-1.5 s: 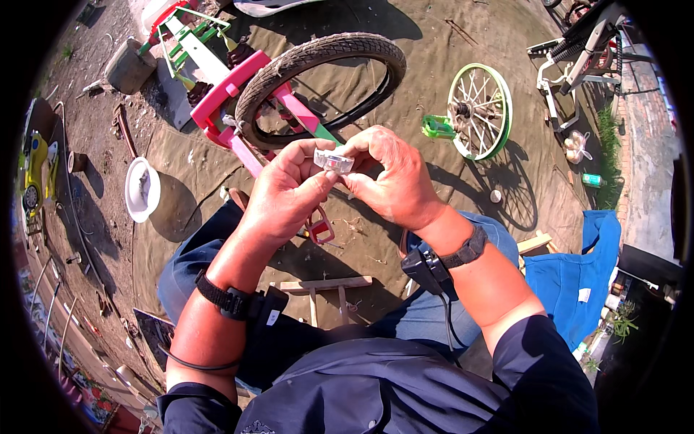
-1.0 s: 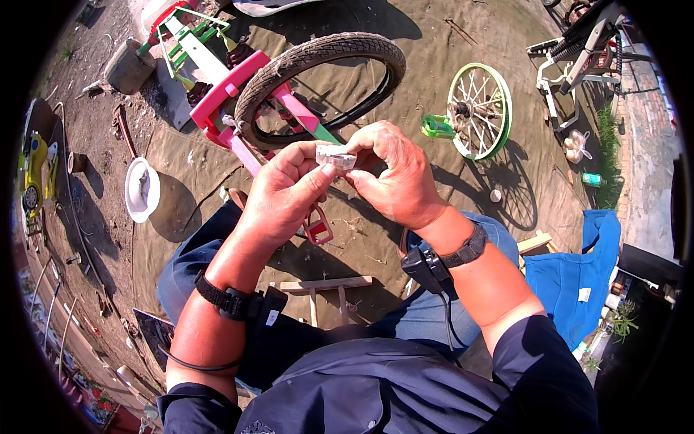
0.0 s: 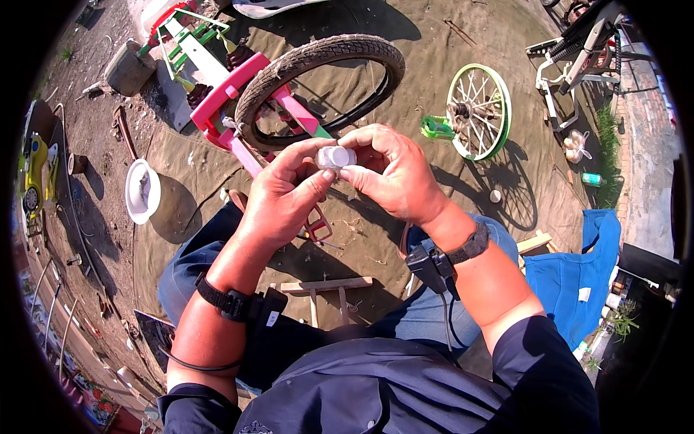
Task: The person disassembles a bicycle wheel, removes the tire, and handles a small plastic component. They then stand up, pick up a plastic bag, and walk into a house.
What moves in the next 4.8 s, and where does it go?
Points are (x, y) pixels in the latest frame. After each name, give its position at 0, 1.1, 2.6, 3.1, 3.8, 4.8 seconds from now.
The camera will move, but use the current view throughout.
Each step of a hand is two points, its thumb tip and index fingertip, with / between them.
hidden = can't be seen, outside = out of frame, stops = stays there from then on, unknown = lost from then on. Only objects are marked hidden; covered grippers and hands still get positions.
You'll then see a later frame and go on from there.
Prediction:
small clear plastic light module: (335, 157) (342, 152) (357, 146) (339, 167) hidden hidden
red rubber light casing with strap: (317, 226) (316, 223) (315, 219) (315, 230) (122, 213) (321, 201)
left hand: (333, 174)/(332, 145) (330, 171)/(327, 143) (327, 167)/(323, 143) (345, 176)/(341, 168) (97, 194)/(107, 196) (316, 215)/(308, 178)
right hand: (346, 171)/(345, 148) (364, 145)/(336, 150) (373, 143)/(346, 139) (356, 166)/(349, 155) (354, 158)/(340, 149) (332, 179)/(325, 170)

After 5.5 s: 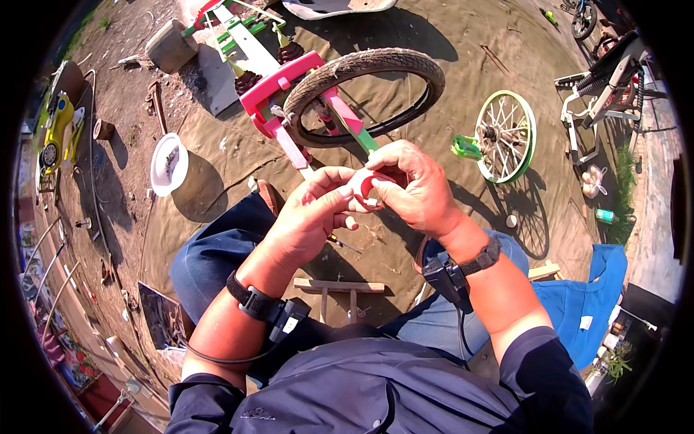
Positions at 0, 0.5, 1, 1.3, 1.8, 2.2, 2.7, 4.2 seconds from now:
red rubber light casing with strap: (367, 186) (348, 175) (346, 175) (325, 172) (121, 166) (125, 178) (129, 193) (129, 193)
left hand: (349, 187)/(357, 177) (339, 180)/(340, 156) (341, 181)/(344, 158) (313, 167)/(315, 159) (105, 171)/(109, 174) (119, 179)/(120, 178) (249, 144)/(245, 140) (299, 139)/(277, 128)
right hand: (378, 181)/(372, 168) (375, 193)/(375, 170) (372, 194)/(370, 182) (374, 190)/(366, 176) (382, 180)/(375, 162) (389, 170)/(383, 153) (383, 156)/(389, 141) (378, 163)/(387, 164)

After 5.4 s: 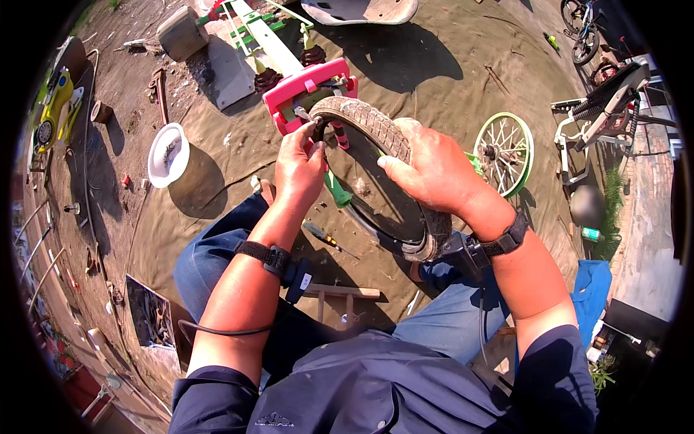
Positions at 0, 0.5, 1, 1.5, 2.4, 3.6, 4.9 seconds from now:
black bicycle tire: (380, 177) (365, 177) (405, 240) (468, 154) (480, 99) stops
left hand: (320, 144)/(313, 126) (321, 140)/(312, 121) (315, 134)/(305, 120) (310, 133)/(304, 117) (309, 152)/(291, 142) (332, 176)/(329, 177) (325, 158)/(327, 169)
right hand: (389, 160)/(397, 134) (383, 217)/(398, 186) (427, 237)/(442, 217) (528, 145)/(531, 139) (409, 170)/(420, 143) (375, 169)/(383, 163) (380, 168)/(385, 163)

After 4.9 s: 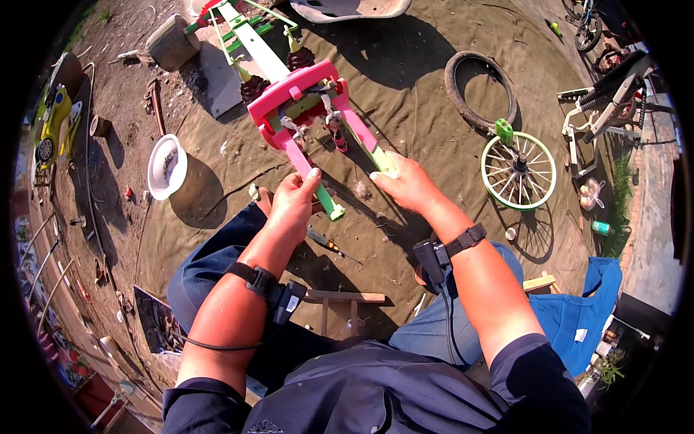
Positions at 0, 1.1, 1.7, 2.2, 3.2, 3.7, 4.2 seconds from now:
left hand: (315, 168)/(320, 179) (316, 169)/(320, 177) (316, 168)/(320, 177) (316, 169)/(320, 177) (315, 170)/(319, 177) (310, 166)/(314, 176) (269, 143)/(268, 145)
right hand: (374, 176)/(381, 169) (374, 175)/(381, 167) (374, 174)/(381, 167) (374, 175)/(381, 169) (374, 175)/(381, 168) (389, 183)/(391, 148) (477, 146)/(476, 146)

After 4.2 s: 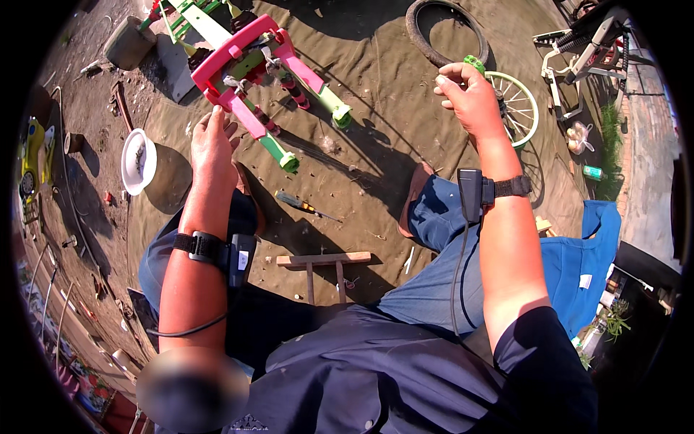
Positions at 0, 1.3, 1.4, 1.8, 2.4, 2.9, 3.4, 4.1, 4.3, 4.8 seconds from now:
left hand: (219, 107)/(222, 111) (227, 271)/(226, 269) (232, 270)/(231, 267) (246, 252)/(243, 247) (242, 238)/(240, 234) (226, 233)/(226, 229) (159, 186)/(160, 181) (162, 140)/(162, 131) (182, 135)/(180, 124) (183, 122)/(182, 114)
right hand: (440, 75)/(439, 77) (319, 170)/(315, 136) (315, 170)/(311, 137) (311, 167)/(304, 139) (318, 171)/(310, 143) (300, 179)/(299, 146) (502, 82)/(494, 70) (470, 250)/(465, 248) (444, 267)/(440, 266) (437, 260)/(431, 260)

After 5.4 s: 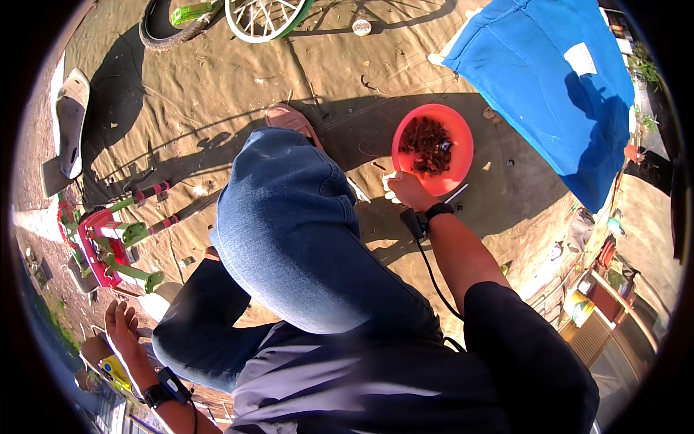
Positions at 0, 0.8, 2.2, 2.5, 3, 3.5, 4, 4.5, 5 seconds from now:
left hand: (116, 307)/(114, 299) (110, 320)/(108, 312) (122, 330)/(117, 322) (69, 335)/(55, 285) (41, 218)/(48, 182) (51, 129)/(90, 98) unknown
right hand: (390, 184)/(388, 187) (409, 197)/(409, 195) (444, 102)/(442, 90) unknown

